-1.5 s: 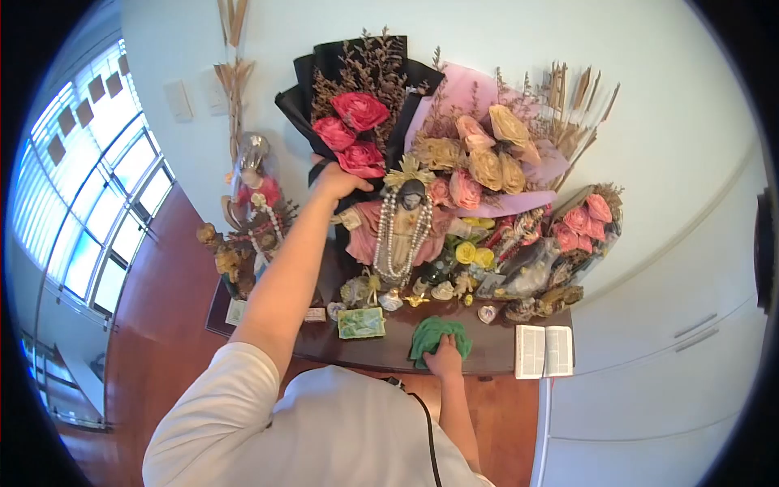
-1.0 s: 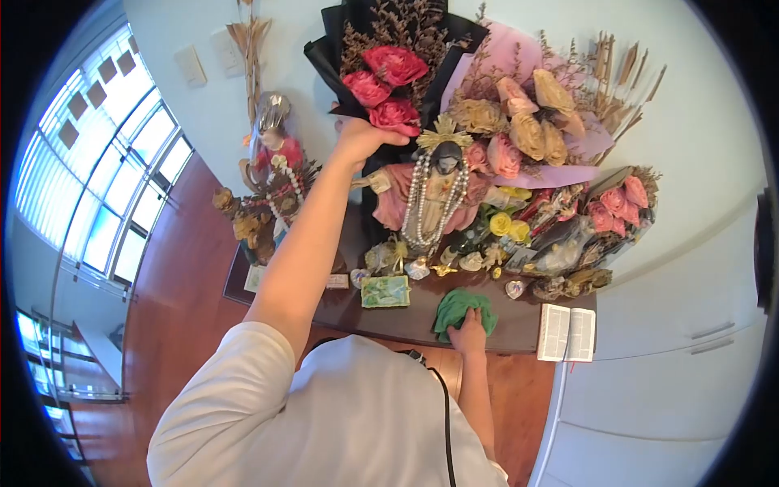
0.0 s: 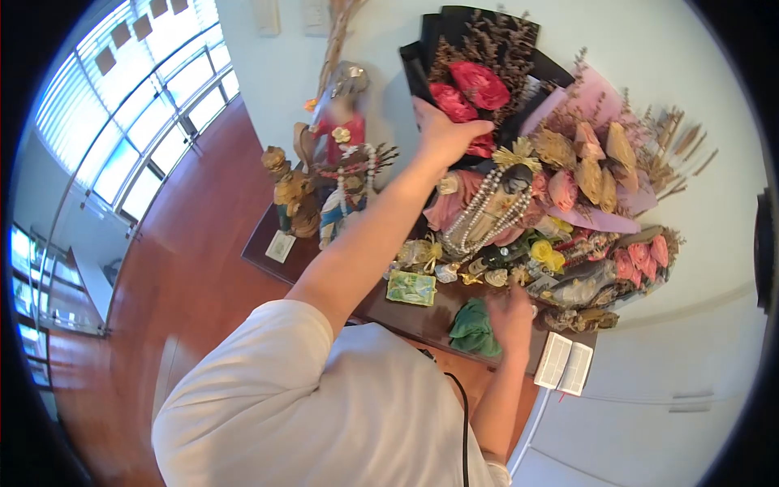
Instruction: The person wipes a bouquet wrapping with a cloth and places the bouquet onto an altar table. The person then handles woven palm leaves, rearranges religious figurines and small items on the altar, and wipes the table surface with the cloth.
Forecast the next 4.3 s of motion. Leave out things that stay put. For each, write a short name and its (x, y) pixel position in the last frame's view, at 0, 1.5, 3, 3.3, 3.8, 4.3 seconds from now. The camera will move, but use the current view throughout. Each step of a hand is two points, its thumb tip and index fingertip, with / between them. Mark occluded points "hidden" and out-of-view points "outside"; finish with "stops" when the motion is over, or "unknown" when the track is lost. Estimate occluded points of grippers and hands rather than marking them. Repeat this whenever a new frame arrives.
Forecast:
blue and white Mary statue with rosary: (349, 195) (349, 195) (387, 170) (395, 169) stops
left hand: (488, 125)/(425, 97) (309, 252)/(304, 234) (377, 213)/(364, 192) (383, 207)/(375, 181) stops
right hand: (491, 300)/(511, 280) (451, 122)/(467, 103) (459, 126)/(466, 102) (461, 129)/(469, 104) (457, 128)/(469, 102) (459, 137)/(474, 111)

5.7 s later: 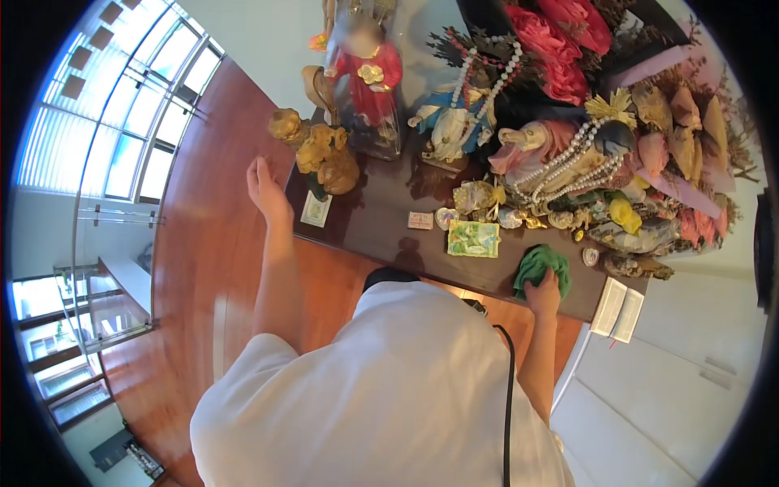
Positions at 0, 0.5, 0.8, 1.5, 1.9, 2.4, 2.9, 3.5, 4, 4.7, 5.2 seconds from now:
woven palm leaves: (326, 67) (326, 67) (335, 64) (247, 17) outside hidden hidden (80, 190) (184, 241) (170, 195) (179, 164)
left hand: (263, 160)/(263, 155) (324, 106)/(322, 82) (334, 103)/(335, 85) (248, 55)/(250, 41) (187, 20)/outside unknown
right hand: (528, 282)/(551, 266) (529, 288)/(556, 270) (521, 309)/(551, 294) (441, 381)/(466, 380) (416, 362)/(430, 360) (416, 356)/(416, 354) (360, 343)/(386, 289) (250, 308)/(331, 175) (364, 295)/(404, 276) (318, 377)/(361, 297) (351, 329)/(381, 281)

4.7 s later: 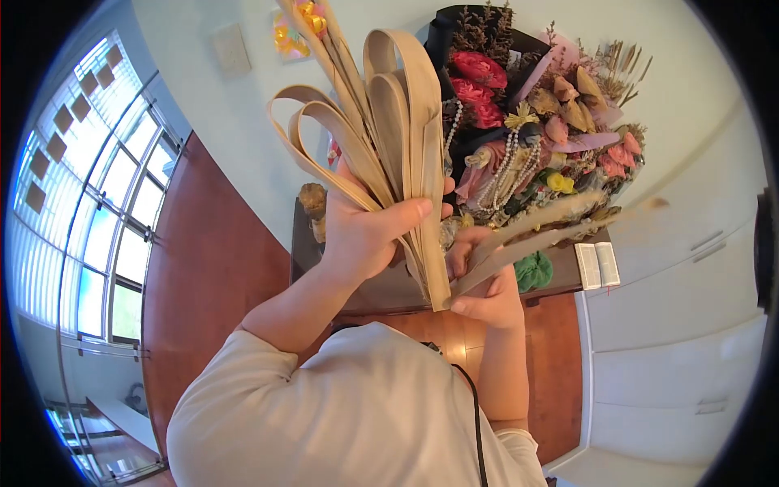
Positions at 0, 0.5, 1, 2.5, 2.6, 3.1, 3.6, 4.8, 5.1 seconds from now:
woven palm leaves: (380, 158) (366, 151) (378, 156) (411, 171) (401, 176) (406, 149) (404, 112) (389, 60) (392, 51)
left hand: (423, 204)/(408, 138) (419, 196)/(385, 125) (435, 199)/(396, 129) (456, 244)/(429, 152) (447, 251)/(423, 138) (444, 208)/(413, 156) (431, 152)/(398, 110) (427, 86)/(368, 58) (418, 73)/(362, 50)
right hand: (450, 309)/(460, 231) (452, 273)/(458, 234) (439, 273)/(455, 232) (423, 270)/(415, 257) (422, 276)/(413, 267) (409, 233)/(413, 220) (421, 234)/(435, 200) (486, 362)/(488, 357) (498, 346)/(500, 338)

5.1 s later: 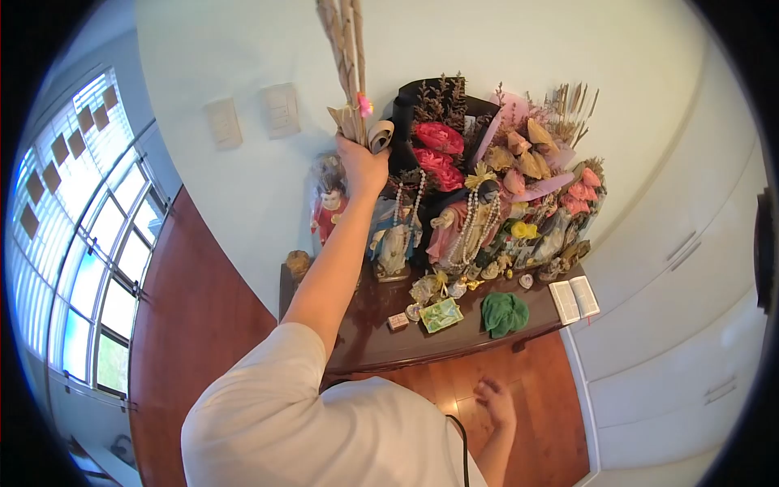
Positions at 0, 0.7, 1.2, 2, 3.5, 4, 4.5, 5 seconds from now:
woven palm leaves: (363, 128) (366, 130) (362, 142) (363, 173) (369, 201) stops
left hand: (385, 148)/(337, 130) (374, 148)/(335, 132) (378, 157)/(331, 135) (373, 154)/(357, 142) (258, 234)/(253, 227) (318, 273)/(325, 261) (322, 274)/(325, 258) (328, 326)/(306, 305)
right hand: (481, 387)/(482, 379) (363, 120)/(394, 93) (357, 130)/(373, 137) (459, 169)/(460, 149) (477, 308)/(477, 299) (429, 312)/(433, 302) (361, 299)/(361, 284) (321, 286)/(305, 258)

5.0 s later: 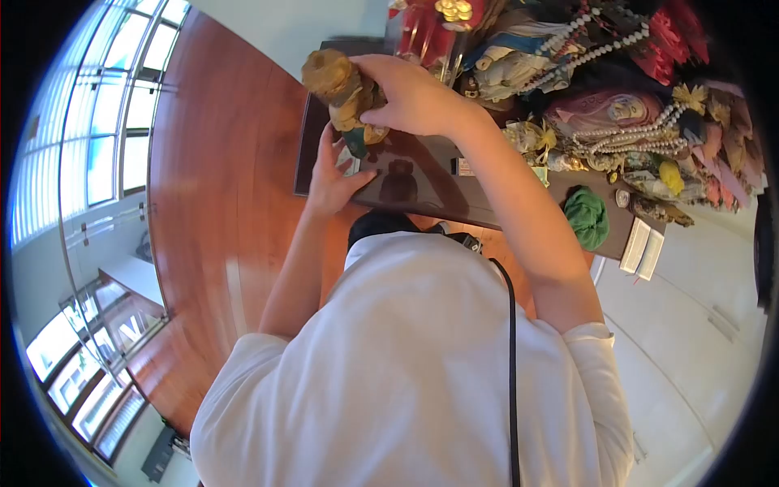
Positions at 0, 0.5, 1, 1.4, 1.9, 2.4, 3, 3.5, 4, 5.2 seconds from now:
green cloth: (587, 218) (587, 218) (587, 218) (587, 218) (587, 218) (587, 218) (587, 218) (587, 218) (587, 218) (505, 173)
golden-brown figurine: (348, 97) (327, 82) (329, 49) (335, 44) stops
small pink box: (464, 167) (464, 167) (464, 167) (464, 167) (464, 167) (464, 163) (464, 157) (350, 105) stops
small green picture plaque: (540, 177) (540, 177) (540, 177) (540, 177) (540, 177) (540, 177) (540, 177) (523, 184) (526, 184) hidden
left hand: (367, 164)/(340, 123) (347, 115)/(322, 91) (327, 64)/(314, 37) (329, 68)/(309, 41) (354, 78)/(333, 57) (359, 108)/(335, 92) (456, 169)/(466, 141) (348, 114)/(345, 90) (442, 158)/(444, 130) (484, 185)/(491, 161)
right hand: (367, 113)/(348, 59) (332, 85)/(330, 47) (337, 39)/(345, 15) (346, 61)/(371, 23) (352, 62)/(376, 12) (370, 101)/(375, 56) (560, 193)/(569, 181) (546, 186)/(561, 176) (541, 201)/(541, 195) (512, 199)/(532, 165)

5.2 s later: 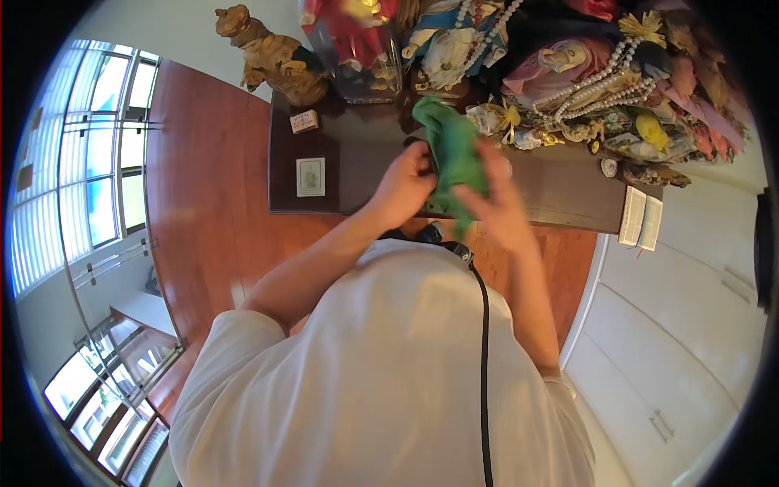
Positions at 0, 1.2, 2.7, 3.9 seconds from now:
green cloth: (453, 158) (444, 175) (443, 203) (459, 217)
left hand: (438, 175)/(442, 149) (381, 139)/(415, 127) (388, 105)/(384, 99) (393, 114)/(386, 114)
right hand: (464, 183)/(481, 144) (462, 170)/(468, 145) (444, 205)/(451, 179) (466, 225)/(469, 196)

